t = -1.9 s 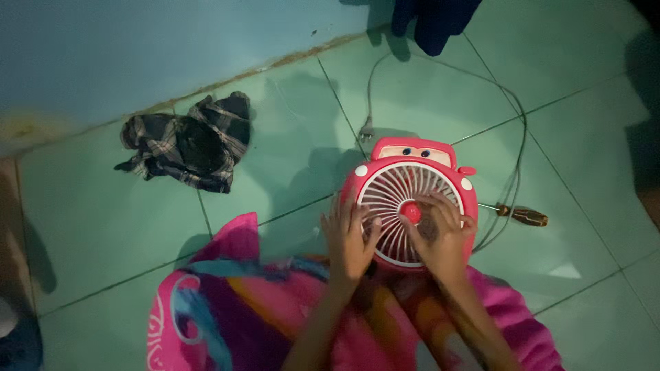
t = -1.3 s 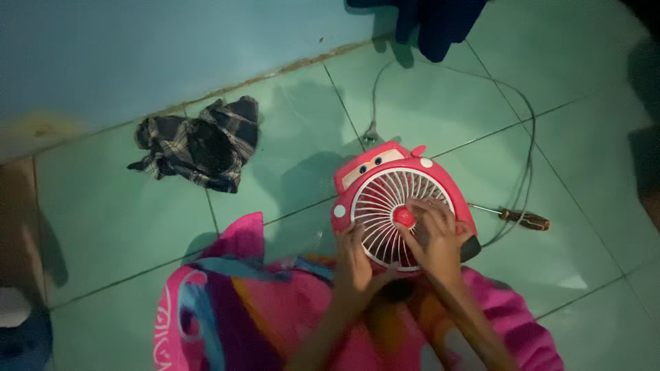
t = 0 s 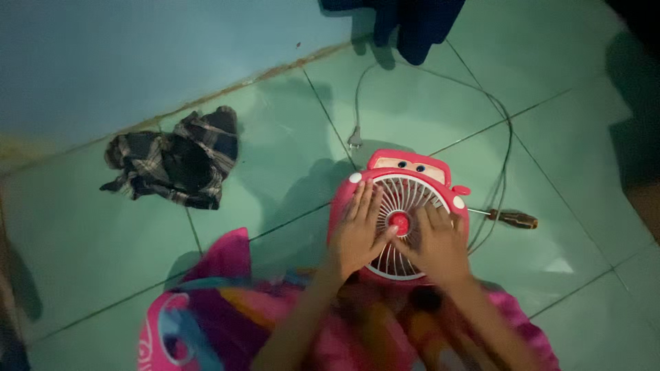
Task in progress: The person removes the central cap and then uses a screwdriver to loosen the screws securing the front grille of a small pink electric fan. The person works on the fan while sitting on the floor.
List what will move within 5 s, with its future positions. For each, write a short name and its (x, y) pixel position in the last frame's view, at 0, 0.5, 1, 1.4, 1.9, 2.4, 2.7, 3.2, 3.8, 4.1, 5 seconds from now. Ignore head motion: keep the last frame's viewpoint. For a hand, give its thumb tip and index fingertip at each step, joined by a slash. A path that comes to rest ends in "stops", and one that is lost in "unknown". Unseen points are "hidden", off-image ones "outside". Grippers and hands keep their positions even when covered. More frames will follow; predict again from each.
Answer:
left hand: (396, 228)/(377, 187) (401, 230)/(369, 191) (388, 206)/(366, 184) (390, 202)/(368, 178) (403, 199)/(392, 176) (388, 194)/(372, 176) (388, 191)/(369, 174) (391, 190)/(379, 180) (390, 199)/(388, 179) (359, 208)/(337, 182) (347, 236)/(325, 209)
right hand: (397, 238)/(419, 210) (395, 224)/(408, 224) (391, 218)/(411, 218) (386, 219)/(401, 207) (392, 235)/(395, 205) (386, 223)/(403, 210) (381, 223)/(402, 204) (378, 229)/(391, 205) (375, 231)/(391, 201) (378, 227)/(403, 208) (382, 220)/(406, 215)

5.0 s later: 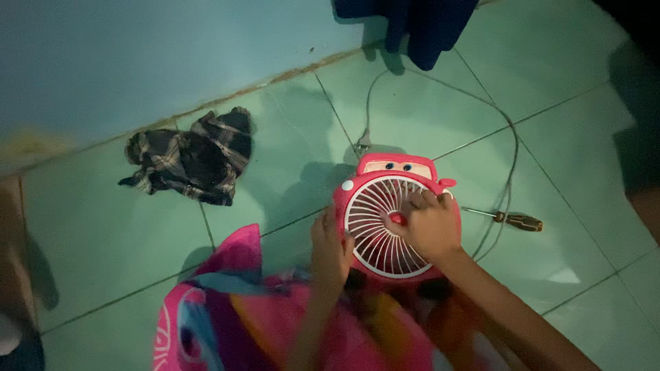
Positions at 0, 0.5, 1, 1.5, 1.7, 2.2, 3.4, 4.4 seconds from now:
left hand: (349, 233)/(328, 206) (351, 232)/(334, 216) (348, 221)/(335, 196) (346, 216)/(332, 198) (346, 217)/(334, 197) stops
right hand: (383, 218)/(407, 214) (386, 217)/(402, 205) (408, 239)/(409, 210) (385, 226)/(408, 217) (398, 236)/(403, 212) (395, 229)/(412, 208) (390, 232)/(402, 209) (397, 240)/(402, 212)

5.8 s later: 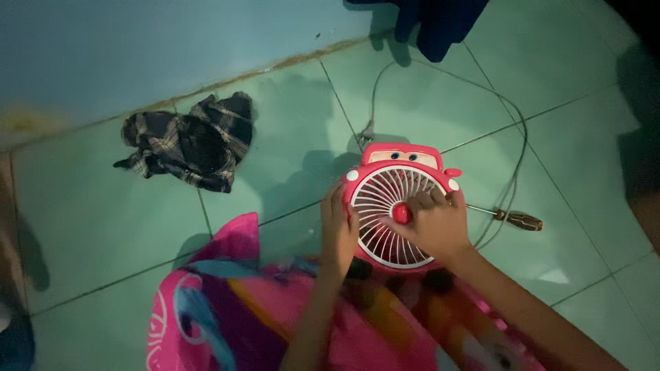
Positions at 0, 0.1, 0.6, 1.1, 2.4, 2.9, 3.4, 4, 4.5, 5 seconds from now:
right hand: (385, 222)/(412, 205) (385, 218)/(410, 205) (392, 224)/(391, 208) (387, 221)/(411, 207) (390, 224)/(411, 210) (394, 223)/(409, 206) (390, 226)/(393, 210) (391, 217)/(412, 194) (394, 216)/(408, 198) (395, 216)/(407, 205)

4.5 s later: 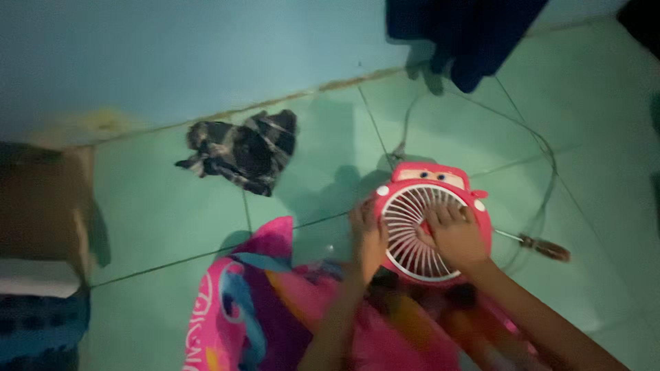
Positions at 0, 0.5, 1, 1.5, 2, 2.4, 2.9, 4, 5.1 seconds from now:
left hand: (383, 220)/(372, 199) (385, 210)/(375, 190) (383, 210)/(374, 189) (388, 207)/(383, 185) (385, 216)/(392, 191) (386, 213)/(371, 184) (387, 214)/(378, 191) (388, 207)/(384, 182) (386, 212)/(381, 187)
right hand: (418, 228)/(432, 213) (419, 229)/(431, 219) (423, 230)/(445, 215) (419, 229)/(438, 218) (435, 245)/(434, 222) (412, 234)/(439, 233) (444, 234)/(446, 208) (409, 230)/(416, 213) (412, 239)/(430, 218)

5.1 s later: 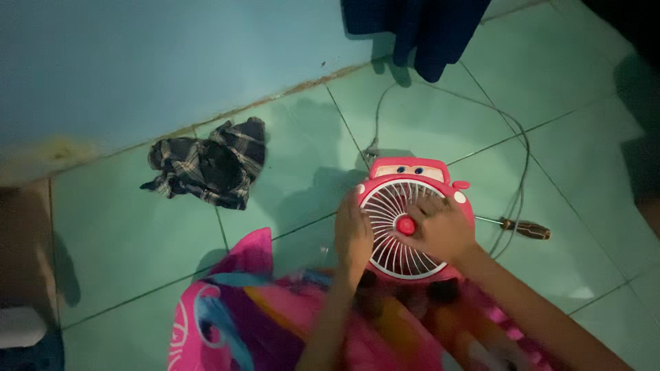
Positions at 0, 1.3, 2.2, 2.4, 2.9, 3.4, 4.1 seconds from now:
right hand: (392, 236)/(408, 212) (391, 224)/(408, 212) (390, 221)/(410, 216) (389, 222)/(409, 216) (395, 224)/(410, 219) (396, 222)/(421, 215) (396, 225)/(417, 215)

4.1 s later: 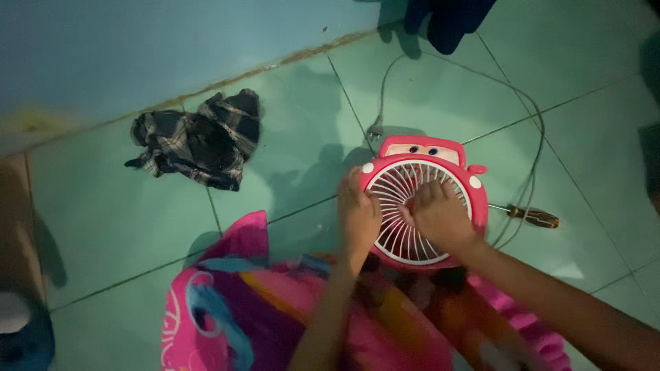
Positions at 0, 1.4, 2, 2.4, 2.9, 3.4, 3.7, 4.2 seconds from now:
left hand: (370, 191)/(358, 166) (371, 195)/(363, 171) (372, 190)/(361, 165) (373, 193)/(371, 169) (374, 209)/(349, 191) (367, 200)/(357, 178) (372, 196)/(364, 172) (379, 178)/(384, 155)

